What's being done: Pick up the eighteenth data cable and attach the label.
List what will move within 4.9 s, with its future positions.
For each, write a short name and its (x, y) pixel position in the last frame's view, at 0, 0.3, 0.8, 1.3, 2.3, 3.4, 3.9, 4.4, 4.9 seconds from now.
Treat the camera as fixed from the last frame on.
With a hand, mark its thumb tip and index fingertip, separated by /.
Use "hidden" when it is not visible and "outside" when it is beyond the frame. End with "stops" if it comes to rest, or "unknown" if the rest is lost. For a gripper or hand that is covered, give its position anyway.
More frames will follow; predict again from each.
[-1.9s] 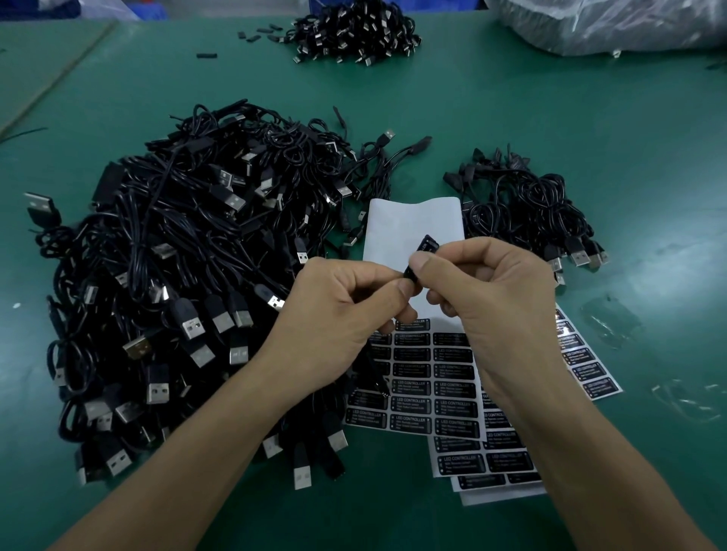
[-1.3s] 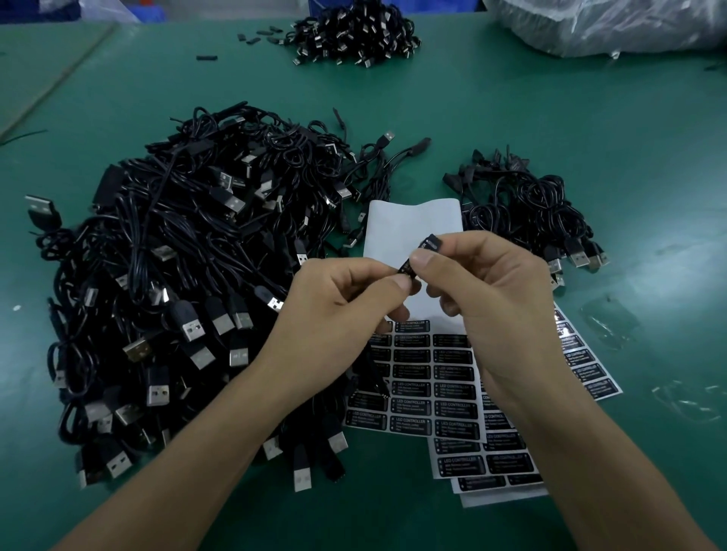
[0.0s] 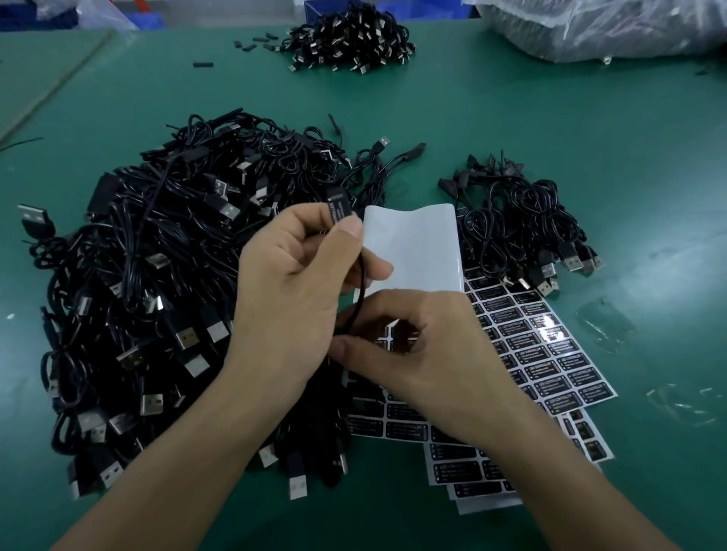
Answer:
black USB data cable: (346, 335) (370, 298) (528, 189) (522, 209) (522, 209) hidden hidden hidden hidden
black USB data cable: hidden hidden hidden hidden hidden hidden (307, 129) (408, 304) (339, 340)
small black label: (340, 209) (281, 219) (483, 128) hidden hidden hidden hidden hidden hidden
left hand: (351, 220)/(361, 237) (245, 167)/(267, 199) (253, 188)/(269, 208) (266, 195)/(283, 215) (342, 237)/(321, 281) unknown
right hand: (332, 344)/(340, 342) (371, 295)/(360, 304) (533, 168)/(520, 186) (426, 195)/(424, 192) (343, 194)/(326, 187) unknown

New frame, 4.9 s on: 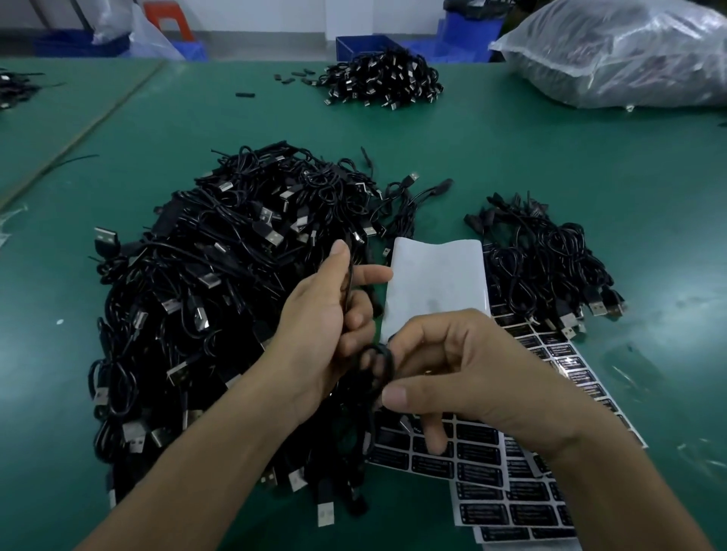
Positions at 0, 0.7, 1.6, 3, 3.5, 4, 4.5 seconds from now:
black USB data cable: (373, 369) (344, 400) (345, 400) (342, 462) (341, 467) (345, 436) (344, 429)
small black label: (433, 363) (433, 363) (433, 363) (432, 359) (427, 359) (423, 336) (402, 325)
left hand: (343, 240)/(391, 278) (372, 253)/(382, 297) (386, 262)/(421, 294) (441, 363)/(402, 340) (429, 355)/(398, 339) (396, 324)/(366, 313) (389, 308)/(355, 300)
right hand: (382, 400)/(381, 383) (454, 308)/(474, 276) (454, 345)/(449, 309) (436, 357)/(434, 312) (436, 357)/(434, 316) (457, 334)/(469, 291) (409, 343)/(414, 325)

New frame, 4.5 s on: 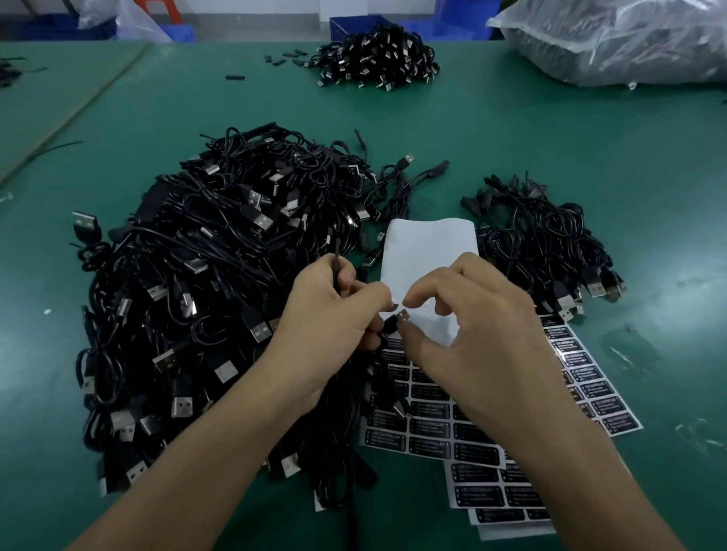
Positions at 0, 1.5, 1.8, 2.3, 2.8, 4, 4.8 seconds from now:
black USB data cable: (338, 415) (361, 401) (365, 406) (375, 405) (377, 404) (380, 408) (382, 410)
small black label: (396, 309) (421, 275) (419, 279) (415, 281) (426, 272) (420, 282) (419, 283)
left hand: (384, 292)/(348, 284) (420, 298)/(401, 290) (421, 323)/(419, 302) (433, 312)/(413, 316) (416, 310)/(416, 309) (418, 314)/(418, 303) (422, 317)/(419, 307)
right hand: (404, 327)/(409, 308) (427, 284)/(422, 285) (421, 289)/(419, 287) (423, 291)/(417, 291) (432, 283)/(423, 279) (417, 287)/(419, 287) (418, 287)/(418, 289)

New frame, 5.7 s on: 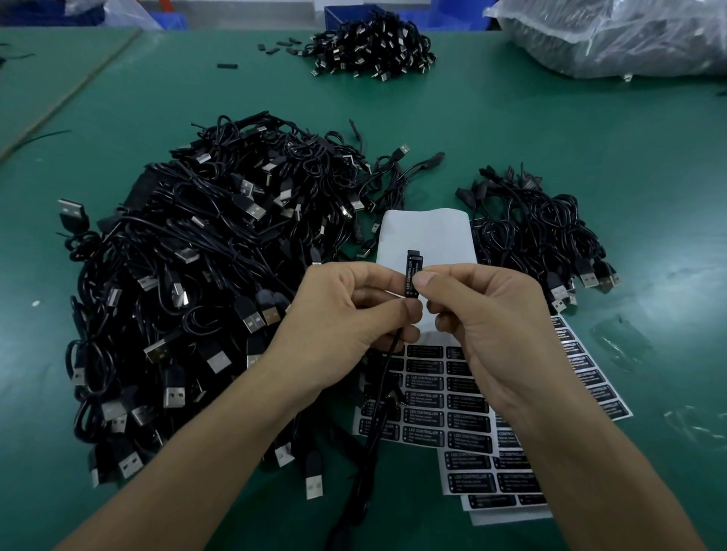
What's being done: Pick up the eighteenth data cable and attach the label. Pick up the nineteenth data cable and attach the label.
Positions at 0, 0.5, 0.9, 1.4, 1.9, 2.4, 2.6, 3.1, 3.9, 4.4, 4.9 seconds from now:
black USB data cable: (378, 403) (379, 403) (379, 405) (378, 406) (378, 403) (375, 401) (370, 399) (388, 400) (546, 255) (540, 224) (548, 230)
small black label: (413, 275) (415, 275) (415, 276) (413, 275) (416, 274) (419, 276) (420, 291) (377, 255) hidden hidden hidden
left hand: (419, 308)/(415, 296) (419, 310)/(415, 299) (421, 311)/(415, 298) (419, 310)/(416, 299) (421, 310)/(419, 299) (424, 297)/(418, 307) (429, 308)/(421, 325) (392, 260)/(371, 297) (315, 206)/(353, 235) (411, 292)/(401, 315) (365, 326)/(370, 306)
right hand: (413, 278)/(411, 283) (413, 278)/(414, 286) (413, 280)/(413, 286) (412, 278)/(414, 284) (411, 279)/(426, 276) (416, 277)/(415, 292) (414, 265)/(423, 306) (367, 306)/(360, 327) (520, 216)/(526, 230) (501, 193)/(517, 182) (230, 196)/(269, 220)

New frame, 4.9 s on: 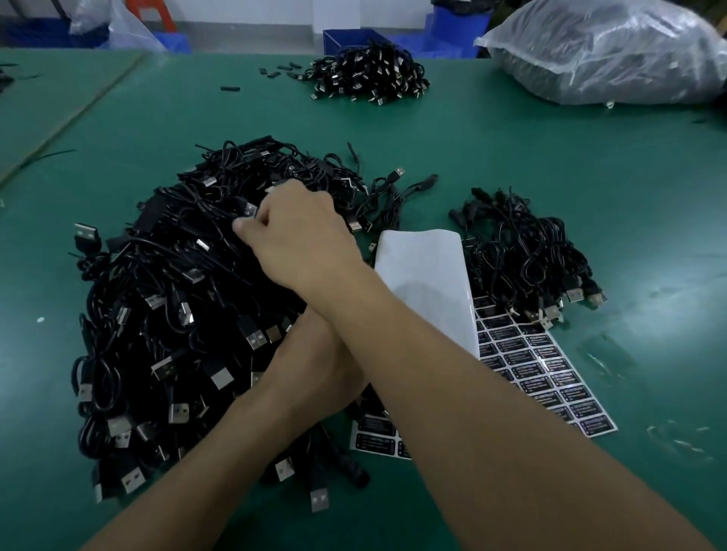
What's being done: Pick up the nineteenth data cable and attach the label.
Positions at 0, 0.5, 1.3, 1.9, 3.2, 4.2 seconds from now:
black USB data cable: (250, 233) (372, 248) (322, 389) (316, 399) (327, 440) (323, 445)
small black label: (387, 350) (387, 350) (387, 350) (387, 350) (404, 349) (396, 350)
left hand: (362, 342)/(367, 322) (323, 251)/(366, 255) (286, 213)/(366, 231) (363, 249)/(362, 288) (412, 350)/(370, 327) (391, 345)/(374, 331)
right hand: (236, 218)/(272, 242) (392, 271)/(409, 287) (372, 467)/(371, 469) (457, 292)/(474, 268) (423, 342)/(414, 325) (422, 346)/(407, 333)

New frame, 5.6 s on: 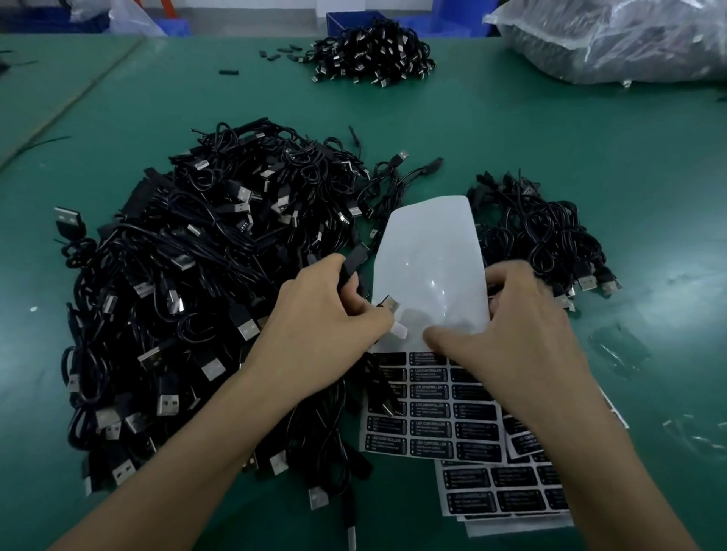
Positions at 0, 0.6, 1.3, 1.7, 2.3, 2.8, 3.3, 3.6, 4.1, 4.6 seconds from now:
black USB data cable: (327, 409) (341, 400) (344, 398) (337, 396) (339, 394) (342, 399) (366, 418) (380, 419) (381, 424) (381, 427)
small black label: (395, 328) (398, 317) (414, 283) (408, 285) (407, 285) (423, 271) (411, 274) (411, 278) (411, 283) (411, 285)
left hand: (379, 312)/(345, 300) (385, 304)/(343, 292) (353, 268)/(360, 303) (392, 303)/(350, 280) (393, 300)/(347, 279) (361, 269)/(367, 302) (409, 294)/(414, 278) (415, 307)/(410, 275) (409, 307)/(427, 281) (411, 310)/(424, 287)
right hand: (426, 331)/(475, 282) (387, 330)/(399, 315) (413, 294)/(411, 292) (410, 295)/(407, 294) (411, 289)/(408, 299) (425, 274)/(424, 294) (413, 282)/(407, 294) (414, 285)/(408, 298) (415, 285)/(413, 299) (417, 286)/(415, 299)

